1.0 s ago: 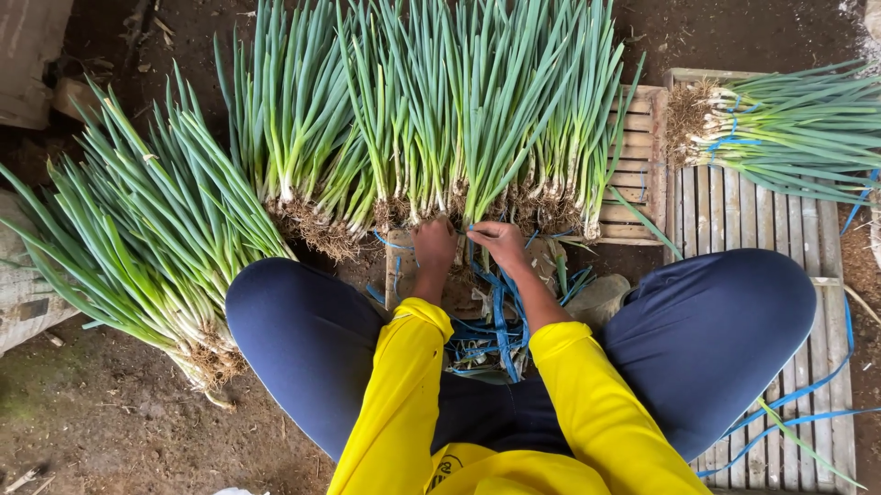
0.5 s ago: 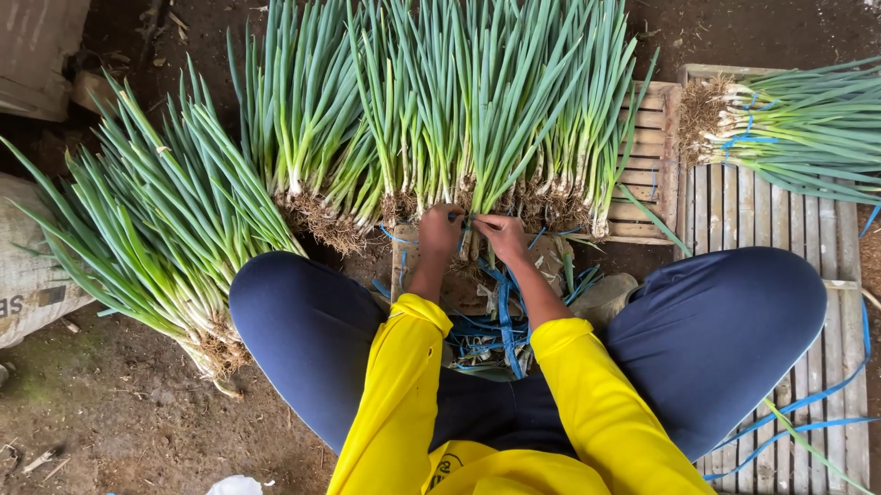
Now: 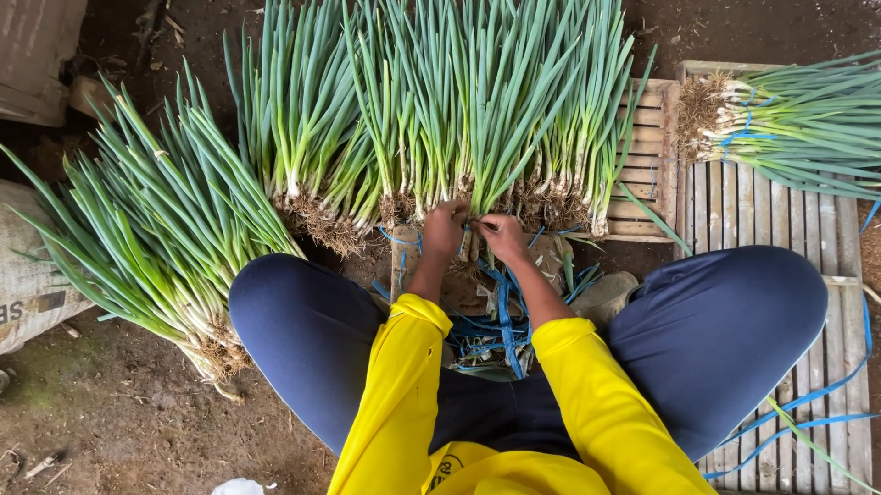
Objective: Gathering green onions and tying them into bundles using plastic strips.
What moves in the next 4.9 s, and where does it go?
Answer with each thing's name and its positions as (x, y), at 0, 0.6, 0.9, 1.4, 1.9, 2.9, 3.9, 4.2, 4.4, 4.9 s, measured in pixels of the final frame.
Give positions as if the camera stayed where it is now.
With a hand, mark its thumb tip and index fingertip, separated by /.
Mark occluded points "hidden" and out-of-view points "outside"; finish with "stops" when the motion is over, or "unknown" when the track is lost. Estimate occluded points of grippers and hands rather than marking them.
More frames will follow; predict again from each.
blue plastic strip: (467, 223) (471, 220) (478, 215) (478, 215) (477, 216) (474, 226) (481, 229) stops
left hand: (466, 214)/(468, 208) (466, 223)/(470, 219) (465, 225)/(468, 221) (468, 227)/(468, 222) stops
right hand: (476, 223)/(471, 220) (474, 222)/(474, 221) (474, 222)/(476, 220) (476, 220)/(478, 218) (478, 228)/(474, 218) (480, 230)/(479, 223) (481, 233)/(480, 225) (482, 233)/(488, 223) (480, 233)/(492, 223) (484, 239)/(494, 227)

